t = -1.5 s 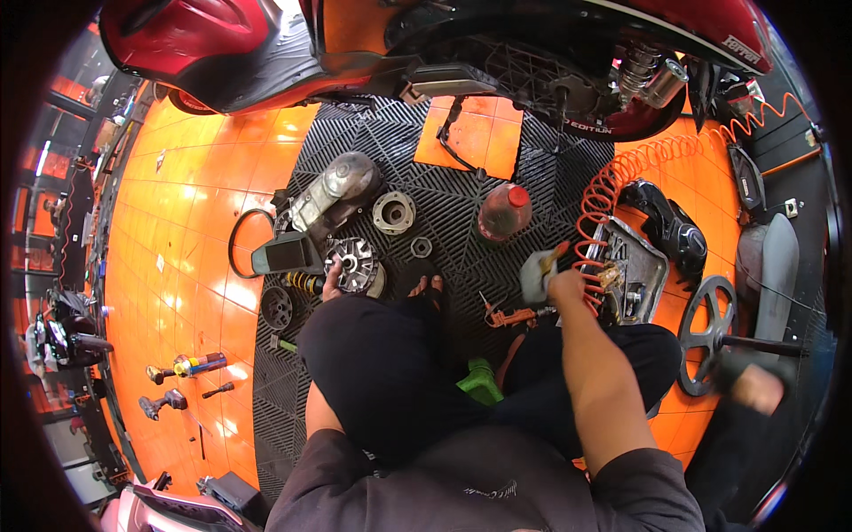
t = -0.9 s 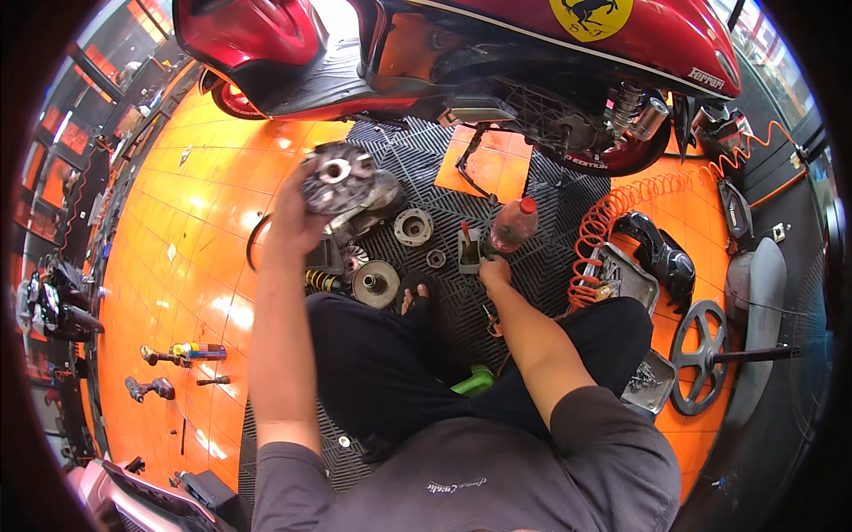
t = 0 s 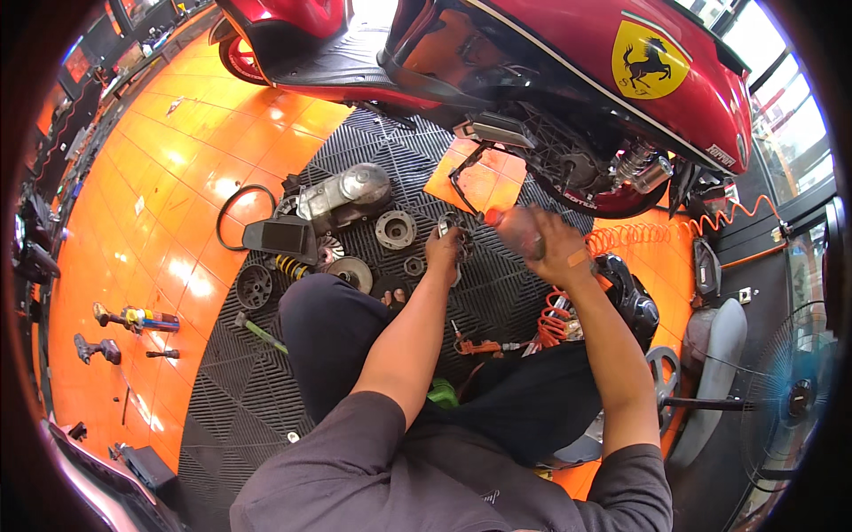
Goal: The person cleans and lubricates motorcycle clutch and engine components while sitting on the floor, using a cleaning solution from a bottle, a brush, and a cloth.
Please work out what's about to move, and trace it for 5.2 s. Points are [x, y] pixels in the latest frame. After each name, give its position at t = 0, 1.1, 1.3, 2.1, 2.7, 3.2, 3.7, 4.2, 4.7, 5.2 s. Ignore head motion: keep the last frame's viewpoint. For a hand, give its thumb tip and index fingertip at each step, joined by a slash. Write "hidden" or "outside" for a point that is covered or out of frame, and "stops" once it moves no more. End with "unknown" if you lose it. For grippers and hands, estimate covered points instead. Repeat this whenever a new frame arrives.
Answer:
silver variator pulley: [454, 235] [451, 244] [447, 244] [446, 244] [457, 241] [445, 228] [437, 232] [442, 233] [442, 238] [443, 245]
clear plastic bottle with red cap: [524, 233] [556, 283] [557, 278] [572, 282] [570, 288] [567, 284] [559, 275] [561, 282] [557, 276] [557, 275]
left hand: [458, 229]/[457, 225] [465, 245]/[451, 230] [456, 239]/[446, 231] [427, 229]/[445, 229] [443, 222]/[457, 227] [429, 218]/[450, 212] [423, 221]/[442, 218] [427, 217]/[451, 224] [431, 214]/[453, 219] [435, 215]/[444, 223]
right hand: [531, 256]/[538, 206] [509, 263]/[502, 242] [501, 260]/[495, 241] [516, 259]/[508, 233] [521, 266]/[517, 234] [517, 271]/[510, 236] [517, 269]/[509, 234] [515, 265]/[511, 234] [514, 265]/[505, 236] [512, 259]/[503, 234]

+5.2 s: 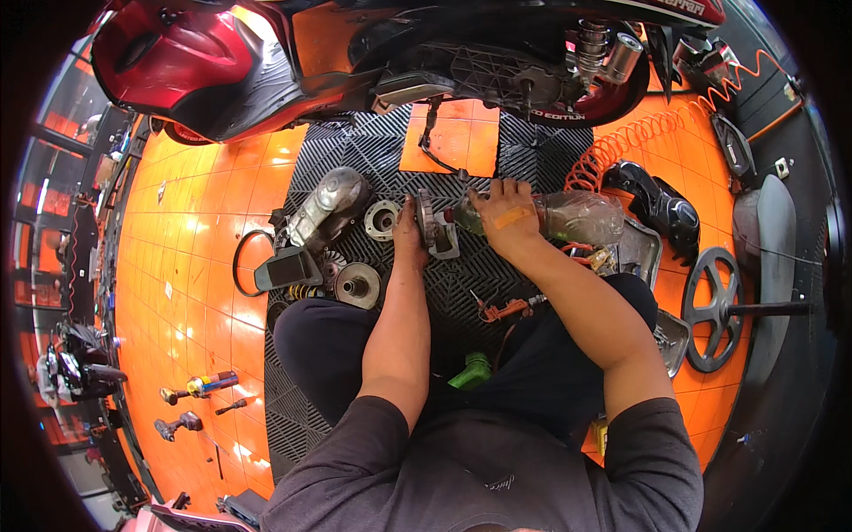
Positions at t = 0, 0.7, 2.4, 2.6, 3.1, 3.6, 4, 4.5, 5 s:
silver variator pulley: [427, 222] [418, 215] [421, 223] [419, 221] [423, 219] [423, 225] [411, 216] [396, 221] [407, 215]
clear plastic bottle with red cap: [549, 215] [498, 197] [528, 188] stops
paintbrush with orange and yellow handle: hidden hidden [465, 210] [461, 206] [466, 210] [463, 212] [459, 215] [443, 224] [457, 193]
left hand: [405, 197]/[421, 199] [403, 204]/[424, 194] [402, 207]/[420, 202] [402, 204]/[418, 198] [409, 202]/[428, 196] [407, 203]/[426, 201] [397, 202]/[412, 199] [384, 211]/[400, 203] [393, 200]/[408, 193]
right hand: [496, 213]/[478, 190] [499, 209]/[493, 171] [456, 209]/[462, 207] [451, 207]/[456, 204] [455, 206]/[463, 203] [458, 208]/[468, 213] [455, 211]/[464, 219] [444, 228]/[446, 223] [456, 195]/[460, 199]

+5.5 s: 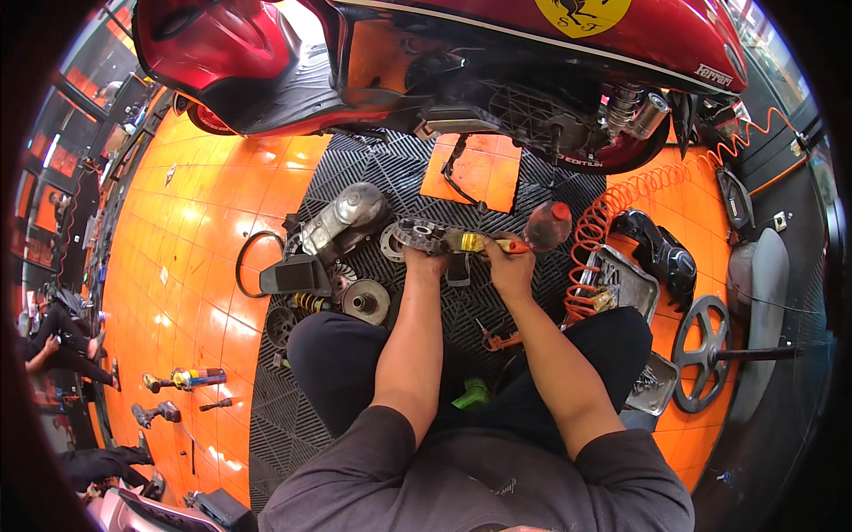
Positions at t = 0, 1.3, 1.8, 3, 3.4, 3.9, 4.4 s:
silver variator pulley: [422, 235] [424, 240] [417, 248] [425, 239] [435, 236] [445, 222] [453, 225]
paintbrush with orange and yellow handle: [485, 243] [476, 246] [453, 267] [463, 247] [488, 228] [477, 225] [484, 205]
left hand: [411, 222]/[425, 217] [414, 227]/[428, 225] [402, 235]/[417, 228] [411, 225]/[429, 214] [421, 217]/[445, 218] [418, 220]/[433, 214] [425, 212]/[442, 206]
right hand: [475, 243]/[479, 242] [474, 247]/[482, 246] [452, 268]/[455, 268] [461, 238]/[468, 233] [477, 227]/[481, 223] [482, 222]/[486, 218] [478, 210]/[482, 205]

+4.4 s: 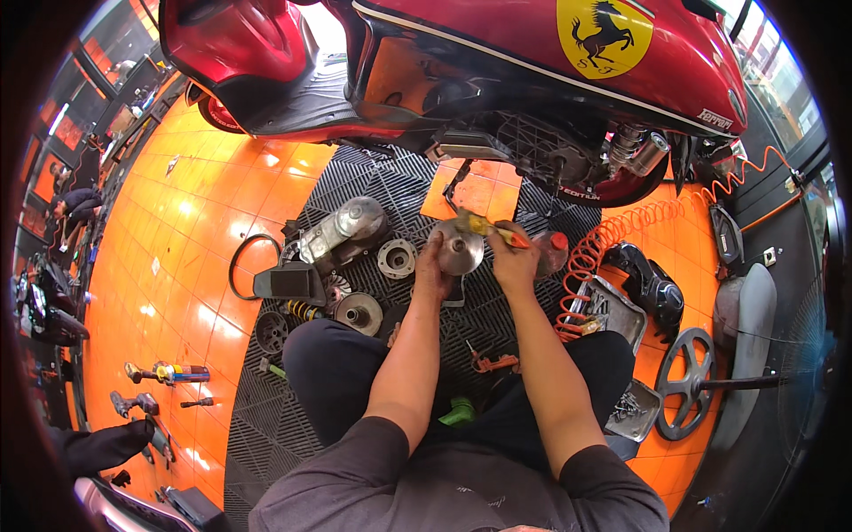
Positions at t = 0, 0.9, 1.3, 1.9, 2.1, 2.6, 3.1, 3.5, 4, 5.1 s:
silver variator pulley: [455, 247] [433, 246] [424, 247] [411, 213] [399, 205] [412, 225] stops
paintbrush with orange and yellow handle: [491, 231] [486, 267] [455, 280] [448, 271] [448, 271] [448, 271] hidden hidden hidden hidden
orange air blow gun on coiled hose: [493, 363] [493, 363] [493, 363] [473, 348] [492, 321] [537, 300] [534, 293] [528, 293] [527, 301] [552, 318]
left hand: [430, 232]/[446, 228] [435, 239]/[429, 236] [420, 241]/[417, 234] [379, 200]/[399, 191] [380, 182]/[393, 183] [404, 215]/[404, 208] [387, 219]/[403, 216] [400, 213]/[411, 211] [387, 215]/[401, 213] [403, 216]/[408, 214]
right hand: [483, 235]/[487, 231] [474, 265]/[482, 265] [466, 283]/[483, 276] [457, 344]/[464, 334] [456, 288]/[464, 286] [464, 255]/[466, 262] [456, 254]/[462, 264] [457, 249]/[458, 256] [459, 256]/[465, 260] [445, 277]/[442, 282]

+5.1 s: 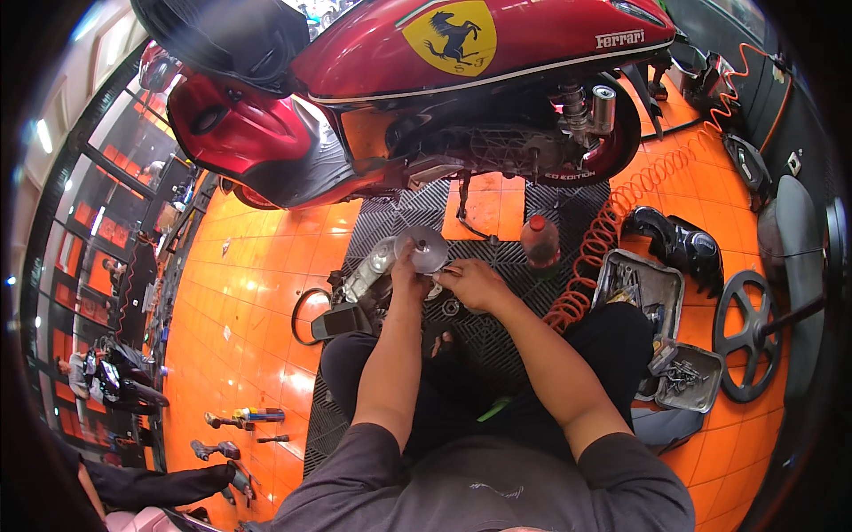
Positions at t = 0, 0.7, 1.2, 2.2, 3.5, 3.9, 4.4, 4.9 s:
silver variator pulley: [422, 250] [421, 246] [419, 243] [436, 267] [411, 241] [414, 249] [403, 242] [411, 230]
orange air blow gun on coiled hose: [454, 273] [469, 254] [466, 260] [471, 265] [450, 261] [460, 263] stops
left hand: [409, 241]/[417, 239] [428, 260]/[435, 242] [431, 262]/[436, 249] [436, 273]/[445, 264] [398, 230]/[406, 230] [399, 245]/[412, 236] [385, 239]/[398, 230] [411, 243]/[414, 224]
right hand: [436, 279]/[443, 285] [455, 257]/[464, 270] [451, 252]/[459, 269] [461, 263]/[472, 274] [432, 264]/[443, 270] [440, 265]/[453, 265] [439, 267]/[455, 268] [443, 261]/[459, 258]

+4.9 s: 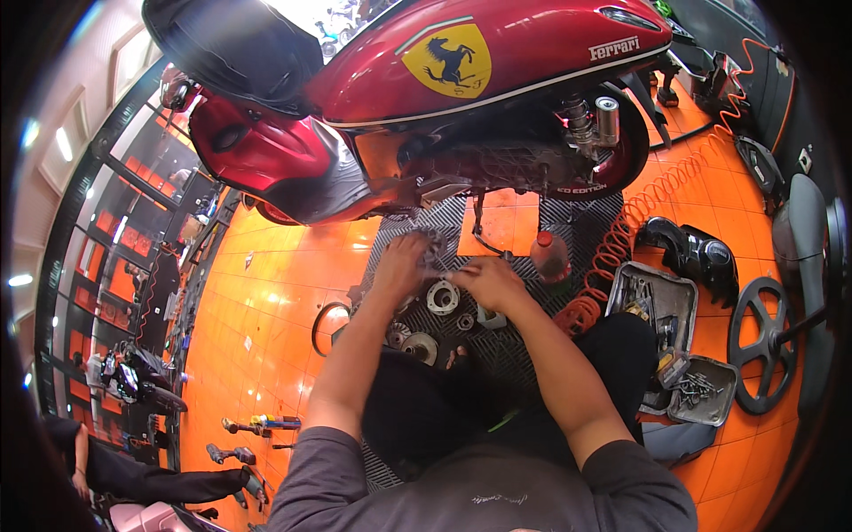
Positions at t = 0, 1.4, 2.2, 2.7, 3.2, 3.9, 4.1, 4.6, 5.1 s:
silver variator pulley: [423, 247] [410, 251] [427, 273] [419, 276] [430, 269] [400, 264] [344, 284] [416, 402] [392, 395]
orange air blow gun on coiled hose: [466, 274] [461, 277] [468, 281] [464, 284] [472, 278] [486, 266] [506, 264] [506, 305] [520, 296]
left hand: [423, 260]/[426, 242] [396, 239]/[407, 242] [405, 267]/[416, 261] [405, 271]/[421, 263] [400, 256]/[426, 252] [383, 251]/[393, 246] [340, 277]/[346, 273] [413, 402]/[420, 399] [399, 399]/[388, 405]
right hand: [451, 277]/[468, 274] [447, 276]/[462, 279] [453, 279]/[467, 287] [450, 284]/[464, 289] [456, 276]/[468, 284] [471, 263]/[484, 268] [493, 259]/[503, 259] [494, 305]/[504, 305] [508, 296]/[518, 295]

